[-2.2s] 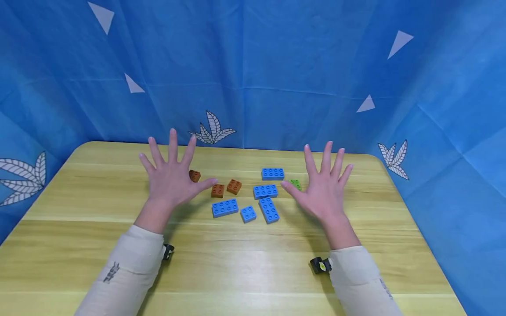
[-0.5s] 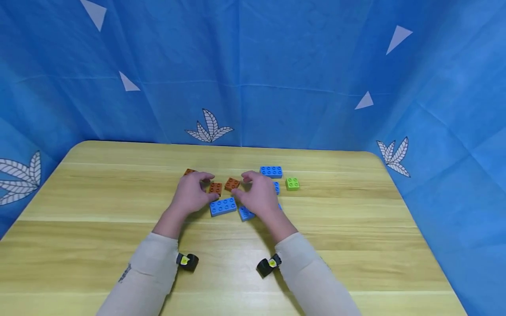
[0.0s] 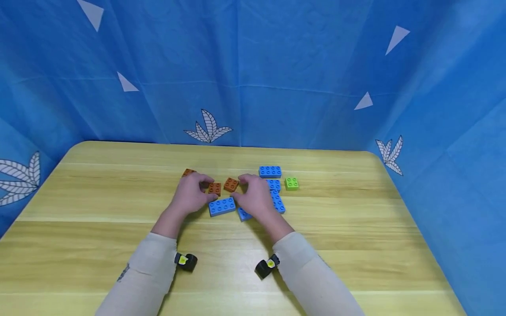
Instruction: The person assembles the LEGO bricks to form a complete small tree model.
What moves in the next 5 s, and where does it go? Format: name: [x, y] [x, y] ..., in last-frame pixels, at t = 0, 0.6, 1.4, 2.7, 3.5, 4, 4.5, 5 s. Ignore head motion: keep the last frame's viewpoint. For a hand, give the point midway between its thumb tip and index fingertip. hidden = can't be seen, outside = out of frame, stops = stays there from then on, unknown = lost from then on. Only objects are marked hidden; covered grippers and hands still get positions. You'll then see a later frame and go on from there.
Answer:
brown square brick: [214, 189] [214, 185] [219, 209] [230, 204] [232, 204] stops
brown square brick: [231, 184] [233, 186] [231, 224] [231, 212] stops
long blue brick: [222, 206] [222, 206] [226, 197] [229, 181] stops
small blue square brick: [244, 214] [244, 214] [248, 198] [251, 186] stops
left hand: [218, 188] [217, 187] [222, 210] [234, 205] [238, 205] [237, 203] [202, 176] [196, 174]
right hand: [237, 185] [236, 188] [236, 223] [238, 208] stops

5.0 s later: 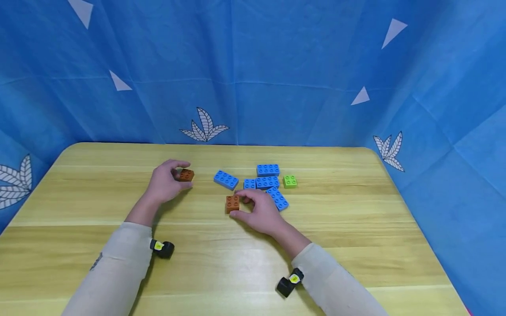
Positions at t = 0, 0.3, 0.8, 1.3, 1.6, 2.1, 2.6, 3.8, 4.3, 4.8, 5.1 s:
brown square brick: [187, 176] [190, 177] [198, 176] [224, 185] [231, 190] [233, 193] [235, 193] stops
left hand: [193, 173] [193, 177] [201, 177] [229, 185] [236, 189] [239, 193] [241, 194] [236, 185] [225, 173] [228, 179] [223, 182]

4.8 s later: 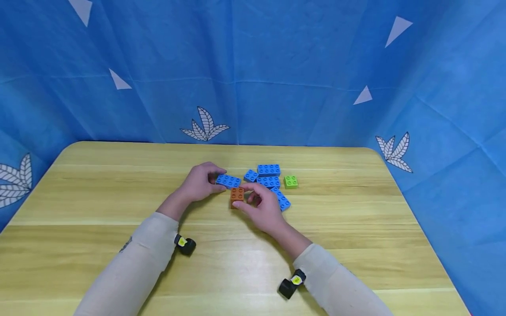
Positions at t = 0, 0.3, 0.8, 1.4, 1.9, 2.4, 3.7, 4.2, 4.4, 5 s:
long blue brick: [228, 181] [223, 182] [218, 181] [222, 190] stops
long blue brick: [282, 200] [282, 200] [282, 200] [282, 200] [282, 200] [282, 200] [278, 198] [261, 191] [256, 190] [252, 191]
left hand: [228, 179] [223, 182] [219, 182] [224, 189] [226, 190] [235, 189] [235, 190] [235, 189] [235, 190] [243, 188]
right hand: [238, 195] [239, 195] [238, 195] [238, 195] [239, 195] [239, 196] [280, 200] [266, 194] [262, 192] [258, 190]

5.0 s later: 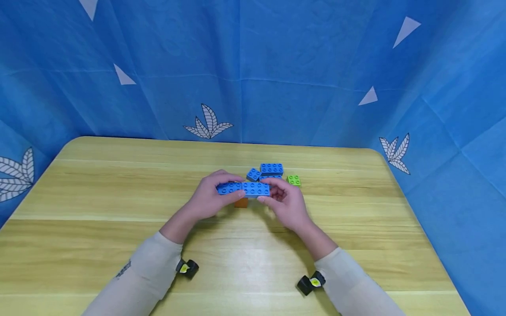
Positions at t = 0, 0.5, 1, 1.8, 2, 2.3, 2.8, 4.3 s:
long blue brick: [272, 177] [272, 177] [272, 177] [271, 181] [272, 181] [271, 183] [274, 176] [241, 184]
left hand: [246, 186] [248, 189] [241, 188] [228, 190] stops
right hand: [261, 189] [260, 189] [268, 192] [280, 181] [278, 181] [278, 183] [281, 178] [251, 184]

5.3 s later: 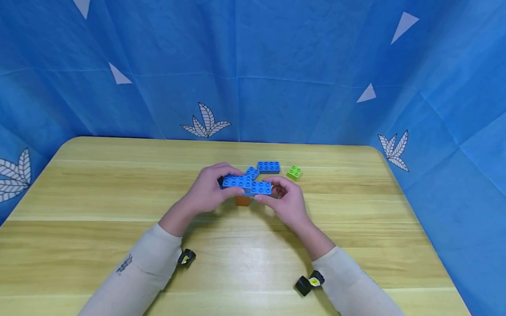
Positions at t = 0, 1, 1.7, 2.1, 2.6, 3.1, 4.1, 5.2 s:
small blue square brick: [252, 173] [252, 173] [252, 173] [252, 173] [252, 173] [252, 173] [262, 163] [260, 180]
left hand: [247, 183] [245, 182] [247, 184] [246, 184] [241, 183] [235, 186] stops
right hand: [261, 189] [261, 189] [260, 189] [261, 189] [263, 191] [270, 179] [268, 166] [263, 181]

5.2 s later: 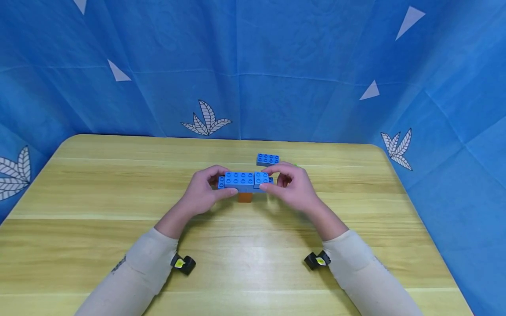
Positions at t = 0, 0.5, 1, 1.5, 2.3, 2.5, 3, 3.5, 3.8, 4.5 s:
long blue brick: [268, 159] [268, 159] [268, 159] [268, 159] [267, 160] [268, 158] [265, 158] [253, 170] stops
lime green square brick: [296, 170] [296, 170] [296, 170] [303, 162] hidden hidden hidden [301, 162] stops
left hand: [237, 183] [238, 183] [237, 184] [238, 184] [238, 183] [238, 183] [240, 182] [241, 181] [241, 181] [245, 172]
right hand: [264, 180] [262, 180] [269, 187] [279, 167] [275, 160] [276, 159] [275, 161] [264, 170] [261, 173] [259, 174]

